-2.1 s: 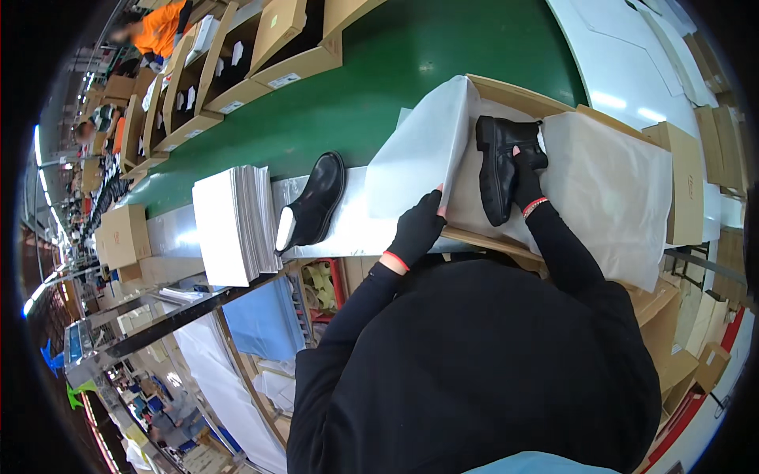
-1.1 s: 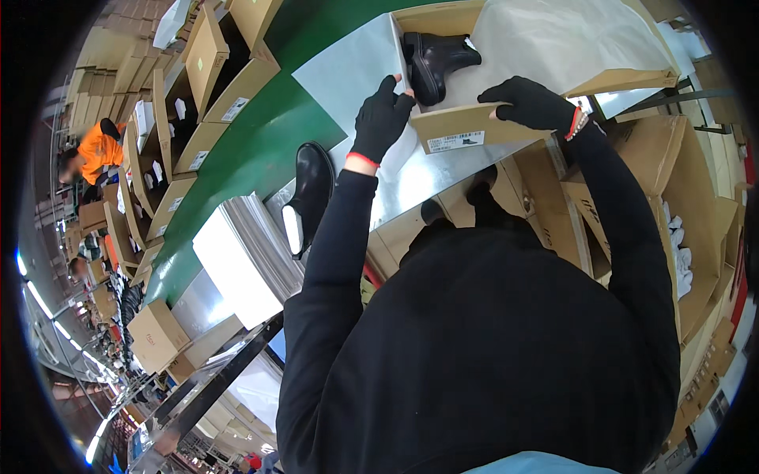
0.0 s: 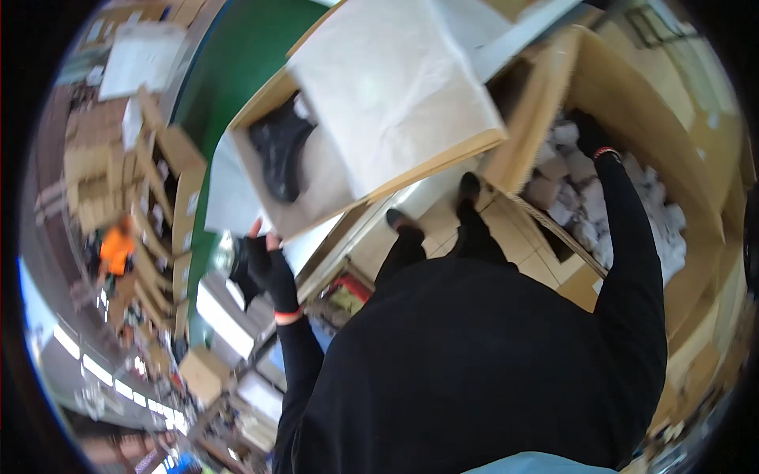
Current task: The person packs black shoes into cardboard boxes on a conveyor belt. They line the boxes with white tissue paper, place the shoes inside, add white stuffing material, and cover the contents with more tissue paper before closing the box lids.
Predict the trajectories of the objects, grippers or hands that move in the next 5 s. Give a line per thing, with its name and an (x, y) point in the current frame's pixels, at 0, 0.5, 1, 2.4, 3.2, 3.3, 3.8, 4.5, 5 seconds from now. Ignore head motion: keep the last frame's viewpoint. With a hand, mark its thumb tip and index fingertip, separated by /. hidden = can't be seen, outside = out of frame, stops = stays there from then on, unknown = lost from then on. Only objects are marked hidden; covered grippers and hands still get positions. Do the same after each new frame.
white tissue paper sheet: (356, 118) (356, 118) (356, 118) (356, 118) (327, 139) (314, 140) (324, 145) (365, 120) (379, 105)
white stuffing wad: hidden (647, 113) (341, 204) (289, 219) (289, 219) (289, 219) hidden hidden hidden
left hand: (270, 233)/(260, 218) (267, 251)/(255, 234) (338, 239)/(284, 186) (239, 216)/(222, 211) (231, 197)/(241, 199) (218, 200)/(228, 199) (210, 173)/(232, 173) (322, 229)/(314, 214) (218, 262)/(208, 262)
right hand: (582, 133)/(574, 115) (659, 123)/(657, 118) (365, 222)/(347, 201) (336, 212)/(324, 182) (313, 201)/(310, 164) (296, 188)/(295, 153) (261, 220)/(254, 165) (322, 154)/(281, 122) (343, 142)/(293, 111)

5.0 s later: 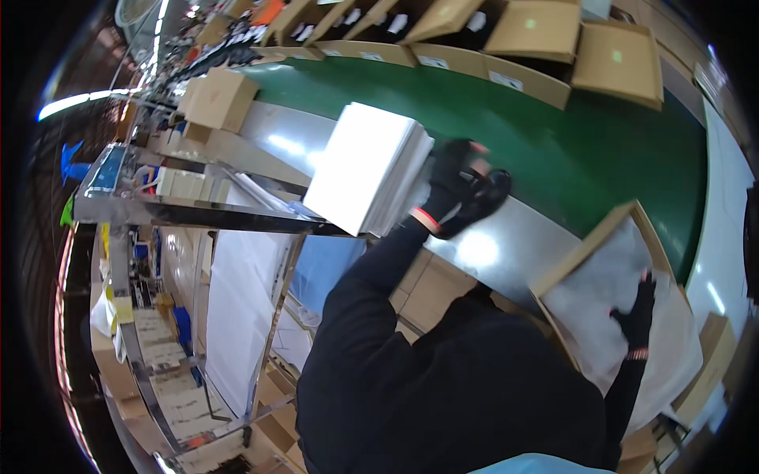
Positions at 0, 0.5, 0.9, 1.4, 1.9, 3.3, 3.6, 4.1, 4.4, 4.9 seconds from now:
black ankle boot: (480, 201) (480, 201) (480, 201) (480, 201) (479, 205) (595, 304) stops
cardboard shoe box: (605, 290) (605, 290) (605, 290) (605, 290) (605, 290) (631, 325) (621, 309) (608, 304) stops
stiff white paper sheet: (359, 166) (359, 158) (560, 196) (612, 282) (620, 272) stops
white stuffing wad: hidden hidden hidden hidden hidden hidden hidden (628, 467) (657, 408) (613, 366)
left hand: (484, 175)/(477, 153) (335, 145)/(315, 142) (530, 160)/(533, 134) (607, 259)/(613, 232) (487, 224)/(507, 187) (594, 336)/(604, 323) (547, 327)/(560, 325) (619, 438)/(645, 437) (644, 424)/(658, 410) (598, 380)/(631, 350)
right hand: (614, 314)/(646, 273) (605, 316)/(633, 280) (611, 346)/(643, 325) unknown

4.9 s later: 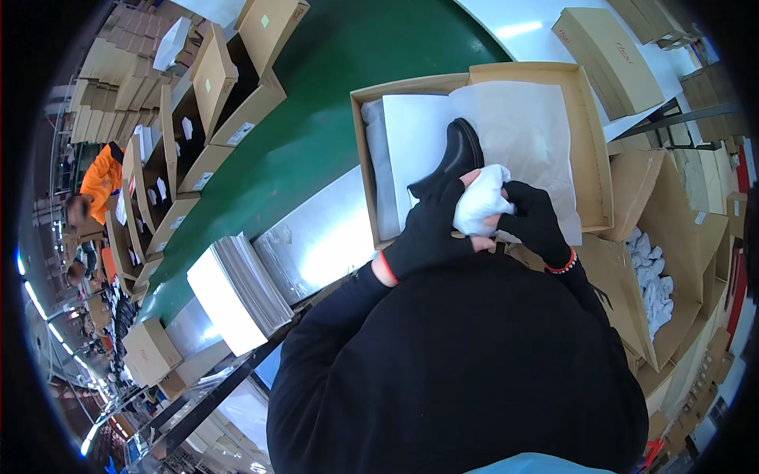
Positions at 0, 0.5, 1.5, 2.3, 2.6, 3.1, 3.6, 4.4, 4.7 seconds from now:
cardboard shoe box: (457, 160) (457, 160) (478, 170) (429, 165) (399, 164) (397, 171) (556, 37) (639, 59) (619, 31)
white tissue paper sheet: (522, 142) (518, 172) (416, 161) hidden hidden hidden hidden hidden hidden
white stuffing wad: (482, 201) (453, 102) hidden hidden hidden hidden hidden hidden hidden
cardboard shoe box: (249, 89) (249, 89) (249, 89) (249, 89) (249, 89) (249, 89) (249, 89) (249, 89) (289, 59)
left hand: (480, 230)/(471, 172) (443, 115)/(446, 95) (396, 170)/(381, 122) (366, 99)/(358, 86) (314, 190)/(312, 169) (314, 216)/(323, 199) (451, 49)/(430, 22) (419, 143)/(402, 136) (299, 103)/(274, 89)
right hand: (489, 224)/(490, 200) (544, 223)/(559, 195) (603, 174)/(616, 163) (376, 238)/(365, 188) (457, 201)/(493, 175) (467, 185)/(451, 186) (655, 110)/(637, 99) (671, 124)/(683, 128) (649, 85)/(679, 89)

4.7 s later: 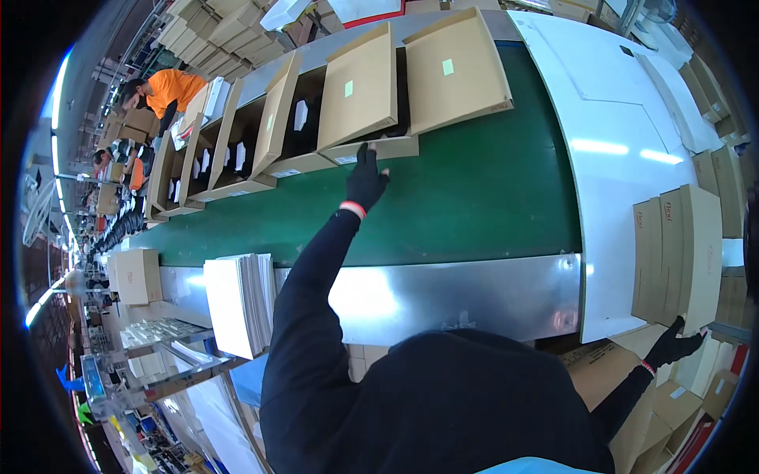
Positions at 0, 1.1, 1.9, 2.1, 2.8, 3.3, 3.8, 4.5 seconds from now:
cardboard shoe box: (397, 113) (445, 275) (446, 280) (442, 287) (431, 294) stops
black ankle boot: hidden (407, 234) (277, 268) (285, 288) (294, 298) stops
black ankle boot: hidden (451, 244) (322, 276) (331, 314) stops
white tissue paper sheet: hidden hidden hidden hidden (231, 444) (214, 420) (276, 340) (555, 232)
left hand: (389, 173)/(372, 146) (441, 299)/(425, 255) (294, 316)/(277, 302) (304, 326)/(294, 321) (219, 439)/(225, 442) (211, 443)/(207, 433) (254, 334)/(265, 309) (362, 203)/(340, 185)
right hand: (684, 312)/(705, 326) (428, 351)/(427, 329) (413, 339)/(410, 328) (408, 333)/(402, 321) (408, 328)/(403, 314) (414, 321)/(410, 307) (318, 327)/(303, 297) (610, 232)/(604, 222)

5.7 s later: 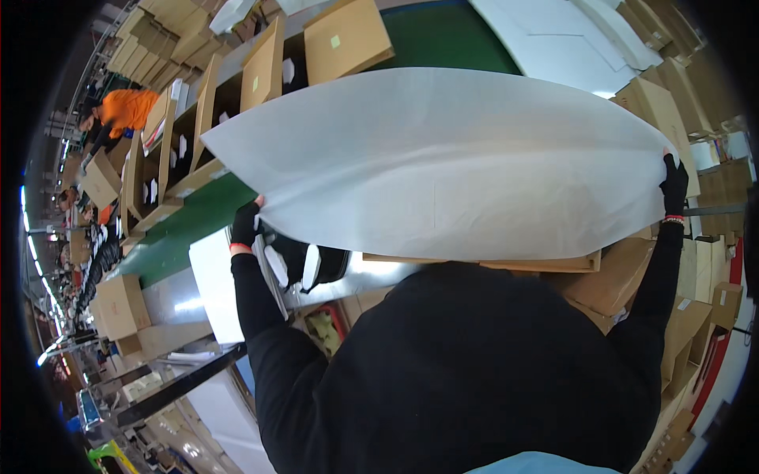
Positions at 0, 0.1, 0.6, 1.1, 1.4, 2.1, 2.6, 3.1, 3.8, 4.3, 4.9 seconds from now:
cardboard shoe box: (480, 261) (480, 261) (480, 261) (480, 261) (480, 261) (480, 261) (478, 232) (458, 228) (461, 202) (469, 177) (477, 178)
white tissue paper sheet: (445, 166) (451, 177) (477, 184) (502, 204) (499, 201) (493, 178) (490, 178) (485, 182) (466, 186) (494, 171) (496, 183)
left hand: (260, 198)/(263, 199) (264, 204)/(265, 204) (313, 148)/(295, 123) (347, 126)/(344, 118) (356, 129)/(347, 127) (384, 236)/(370, 211) (399, 231)/(386, 203) (387, 206)/(371, 186) (389, 227)/(375, 212) (394, 226)/(393, 206) (399, 241)/(393, 221)
right hand: (665, 152)/(668, 154) (659, 157)/(665, 141) (663, 148)/(673, 149) (639, 256)/(643, 236) (656, 231)/(663, 221) (597, 116)/(613, 88) (580, 121)/(582, 103) (471, 169)/(464, 137) (405, 136)/(404, 122) (475, 200)/(460, 144) (469, 211)/(459, 165)

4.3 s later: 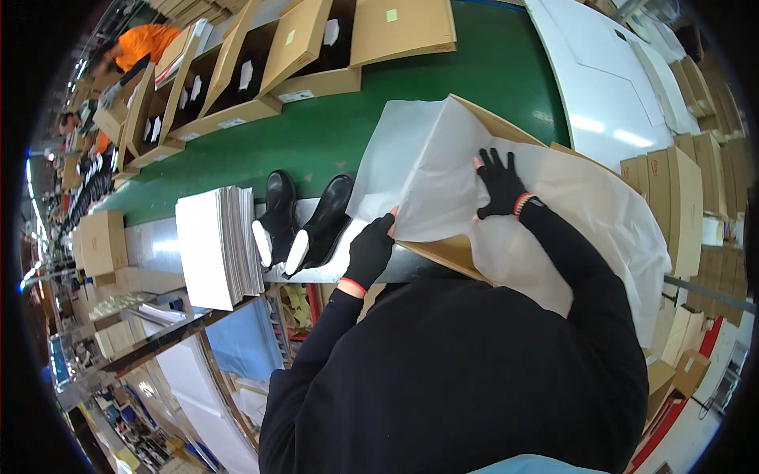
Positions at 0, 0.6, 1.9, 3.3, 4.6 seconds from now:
black ankle boot: (276, 218) (276, 218) (277, 208) (358, 144) (430, 232)
white tissue paper sheet: (510, 201) (508, 212) (487, 219) stops
left hand: (392, 229)/(396, 208) (393, 245)/(392, 223) (273, 234)/(264, 240) (267, 186)/(312, 162) (381, 179)/(400, 184)
right hand: (479, 217)/(479, 156) (470, 225)/(471, 176) (434, 248)/(431, 196) (494, 235)/(451, 198) (453, 240)/(444, 218)

